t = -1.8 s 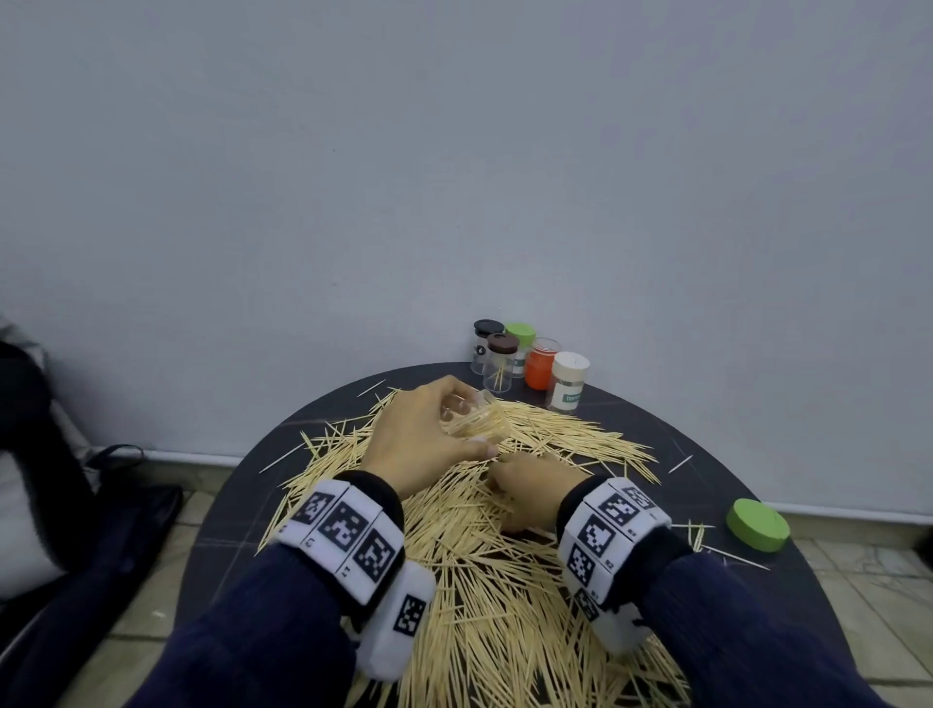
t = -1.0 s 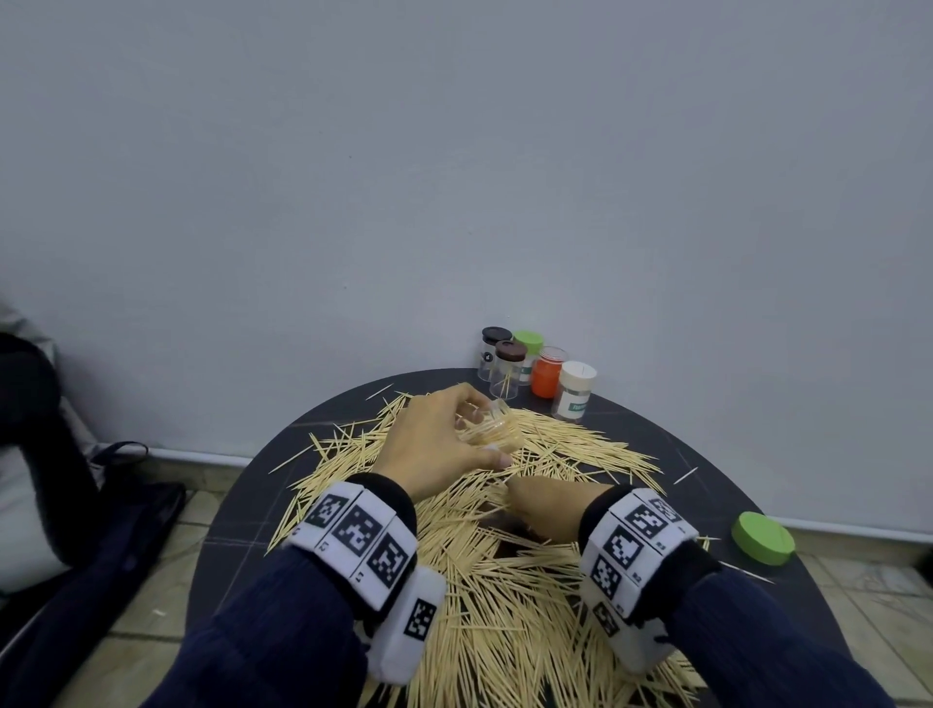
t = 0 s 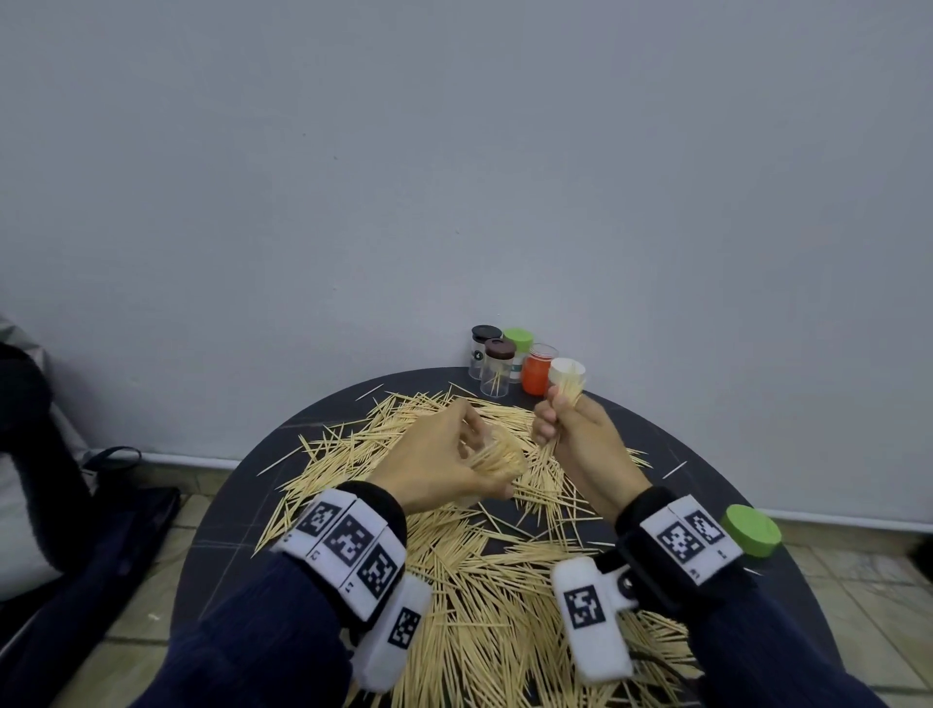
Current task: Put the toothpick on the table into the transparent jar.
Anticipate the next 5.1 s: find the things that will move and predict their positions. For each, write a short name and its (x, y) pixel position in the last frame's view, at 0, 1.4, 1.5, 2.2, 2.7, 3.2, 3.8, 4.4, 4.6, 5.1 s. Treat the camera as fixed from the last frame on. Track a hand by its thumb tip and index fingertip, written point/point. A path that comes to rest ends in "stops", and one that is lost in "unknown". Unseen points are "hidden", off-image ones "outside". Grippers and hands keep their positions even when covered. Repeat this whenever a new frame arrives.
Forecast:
transparent jar: (494, 454) (499, 462) (497, 460) (469, 423) (470, 435) (480, 448) (480, 449) (482, 450) (489, 451) (505, 451)
bunch of toothpicks: (561, 407) (513, 430) (510, 433) (473, 414) hidden hidden hidden hidden hidden hidden
left hand: (518, 487)/(492, 432) (543, 466)/(521, 434) (541, 459)/(520, 433) (517, 430)/(484, 405) (507, 462)/(488, 403) (522, 484)/(508, 425) (520, 482)/(507, 426) (521, 488)/(508, 431) (524, 487)/(508, 423) (539, 493)/(521, 428)
right hand: (552, 392)/(546, 394) (532, 389)/(494, 409) (533, 392)/(500, 407) (495, 409)/(491, 401) (491, 435)/(488, 429) (501, 435)/(499, 432) (494, 428)/(483, 425) (503, 431)/(497, 432) (521, 427)/(514, 434) (623, 644)/(611, 570)

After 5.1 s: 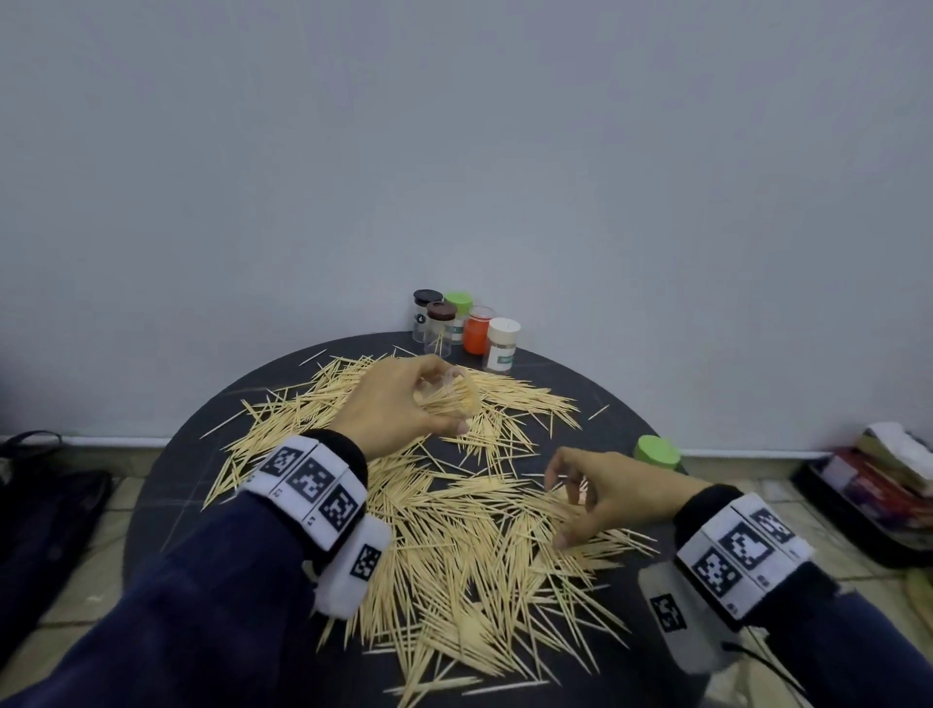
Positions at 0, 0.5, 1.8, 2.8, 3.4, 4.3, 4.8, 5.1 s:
left hand: (476, 428)/(460, 374) (461, 425)/(444, 374) (463, 424)/(442, 375) (466, 419)/(446, 371) (461, 425)/(442, 376) (456, 429)/(443, 376) stops
right hand: (548, 545)/(540, 490) outside/(405, 664) (502, 699)/(511, 635) (572, 534)/(557, 488) (585, 546)/(585, 500) (509, 498)/(525, 473) (510, 469)/(514, 459) (514, 445)/(513, 462)

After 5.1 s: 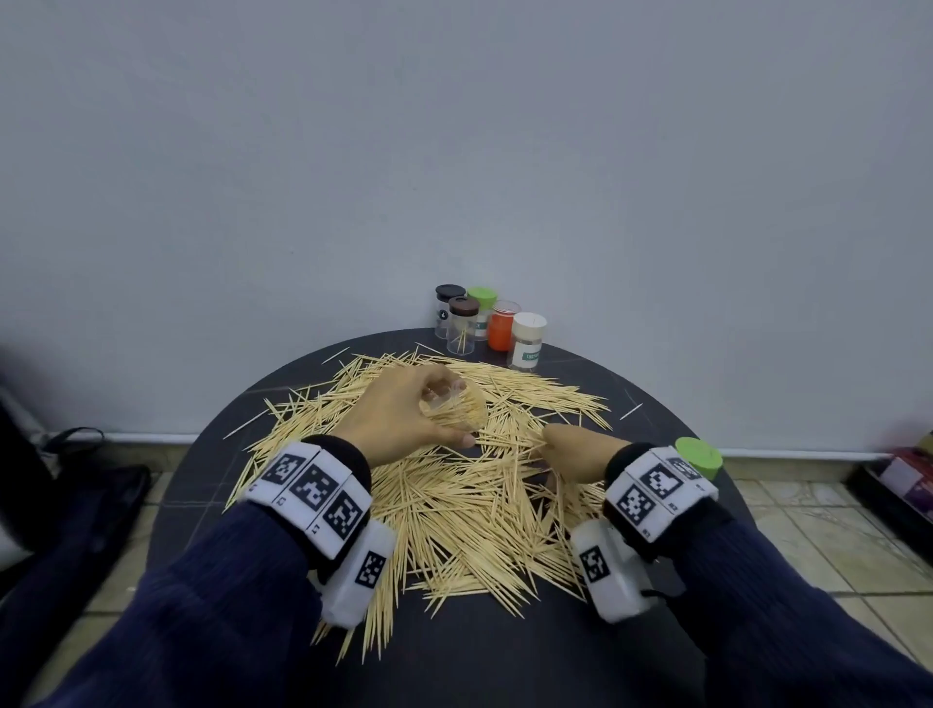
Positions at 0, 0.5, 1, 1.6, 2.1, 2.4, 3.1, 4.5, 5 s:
transparent jar: (452, 406) (448, 409) (476, 422) (460, 406) (474, 414) (472, 416) (457, 409) (453, 395) (451, 389)
bunch of toothpicks: (545, 453) (507, 374) (519, 357) (481, 371) (486, 396) (483, 398) (462, 389) hidden hidden
left hand: (480, 439)/(468, 384) (479, 439)/(460, 389) (508, 449)/(489, 400) (502, 403)/(476, 376) (514, 433)/(492, 379) (512, 426)/(489, 373) (496, 409)/(473, 375) (487, 412)/(468, 365) (483, 407)/(460, 359)
right hand: (540, 450)/(540, 468) (493, 372)/(491, 378) (508, 343)/(501, 338) (477, 358)/(451, 362) (493, 342)/(465, 376) (486, 349)/(463, 372) (473, 375)/(463, 361) (489, 360)/(467, 361) (530, 513)/(467, 450)

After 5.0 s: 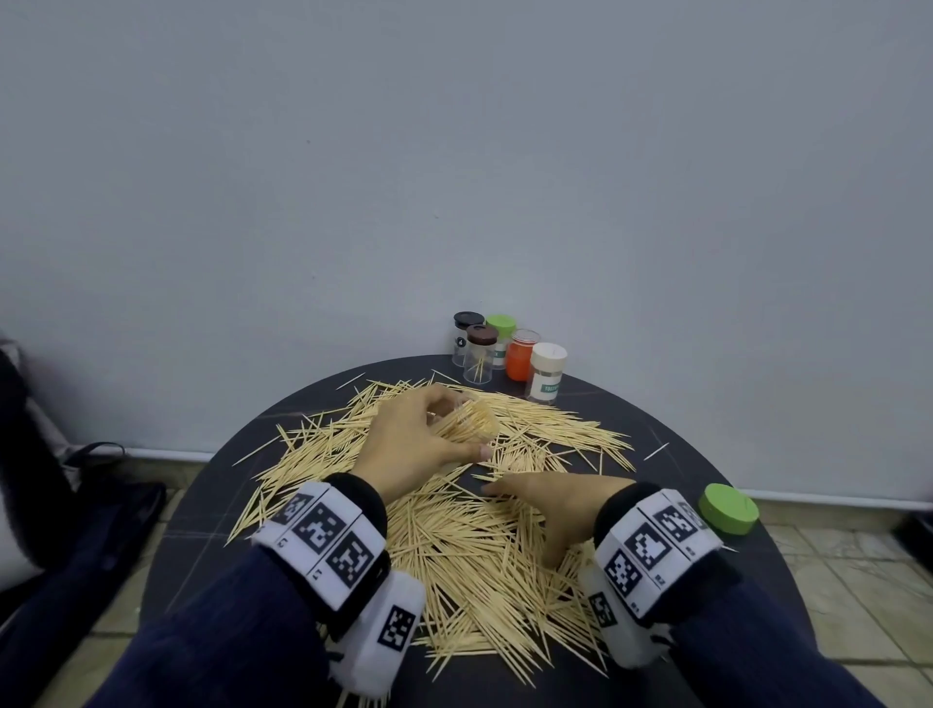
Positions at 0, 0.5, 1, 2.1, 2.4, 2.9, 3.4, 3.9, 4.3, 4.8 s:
transparent jar: (464, 425) (466, 427) (467, 430) (451, 412) (472, 454) (488, 466) (493, 472) (482, 469) stops
bunch of toothpicks: hidden (511, 526) (494, 511) (526, 405) (548, 384) (536, 397) (519, 407) (512, 411) (492, 421) (491, 442)
left hand: (497, 446)/(475, 393) (501, 451)/(475, 397) (502, 455)/(475, 400) (485, 422)/(451, 387) (500, 476)/(478, 428) (518, 491)/(500, 439) (528, 476)/(497, 451) (519, 462)/(495, 428) (510, 464)/(498, 422) (514, 470)/(487, 428)
right hand: (546, 562)/(480, 487) (505, 536)/(483, 519) (496, 521)/(483, 509) (520, 416)/(507, 420) (535, 382)/(525, 385) (524, 386)/(517, 382) (519, 386)/(504, 390) (508, 400)/(493, 391) (488, 424)/(465, 410) (500, 407)/(478, 415)

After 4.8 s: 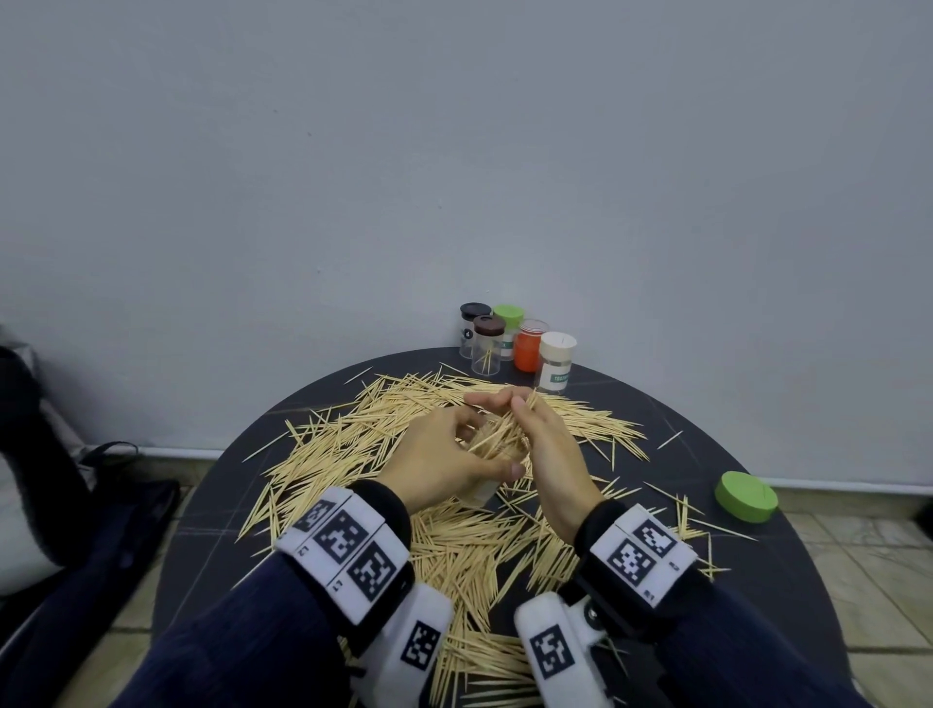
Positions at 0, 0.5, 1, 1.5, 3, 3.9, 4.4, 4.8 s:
transparent jar: (488, 460) (487, 455) (485, 450) (471, 440) (459, 431) (374, 417) (383, 419) (392, 421)
bunch of toothpicks: hidden hidden hidden hidden hidden hidden (451, 502) (456, 483)
left hand: (524, 462)/(496, 419) (522, 451)/(499, 416) (521, 450)/(493, 419) (510, 442)/(480, 412) (493, 455)/(464, 401) (409, 448)/(381, 396) (416, 450)/(387, 398) (425, 448)/(399, 394)
right hand: (508, 398)/(486, 406) (516, 397)/(475, 406) (504, 390)/(475, 372) (492, 404)/(478, 383) (501, 407)/(502, 404) (432, 556)/(436, 507) (445, 537)/(440, 506) (451, 494)/(456, 496)

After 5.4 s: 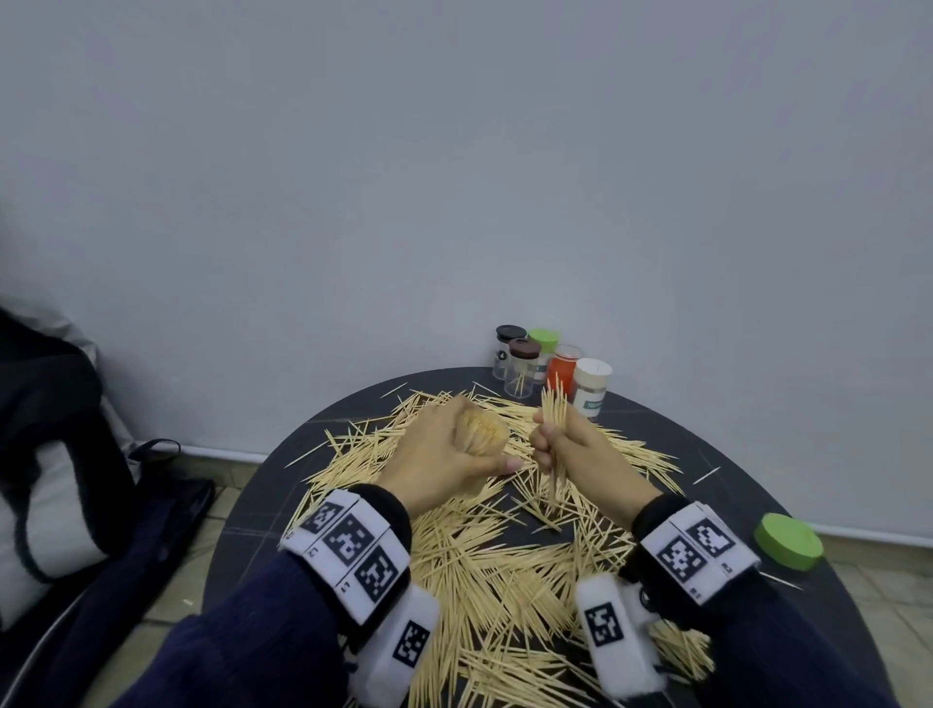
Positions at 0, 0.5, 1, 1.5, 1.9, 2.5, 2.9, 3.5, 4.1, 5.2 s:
transparent jar: (480, 435) (519, 479) (521, 479) (534, 492) (526, 472) (513, 463) (531, 482) (520, 477) (501, 447) (503, 449)
bunch of toothpicks: (553, 420) (577, 390) (574, 402) (552, 418) (556, 417) (533, 430) (547, 457) (526, 458) hidden hidden
left hand: (527, 463)/(490, 408) (543, 493)/(522, 459) (548, 500)/(533, 464) (566, 499)/(554, 453) (556, 480)/(535, 447) (547, 465)/(525, 423) (565, 496)/(541, 454) (553, 489)/(538, 448) (534, 476)/(512, 424) (527, 487)/(522, 419)
right hand: (540, 419)/(526, 419) (567, 374)/(556, 367) (564, 383)/(558, 378) (546, 392)/(531, 386) (552, 390)/(539, 384) (520, 413)/(500, 412) (568, 376)/(522, 406) (531, 409)/(498, 402) (516, 440)/(514, 434) (519, 440)/(523, 440)

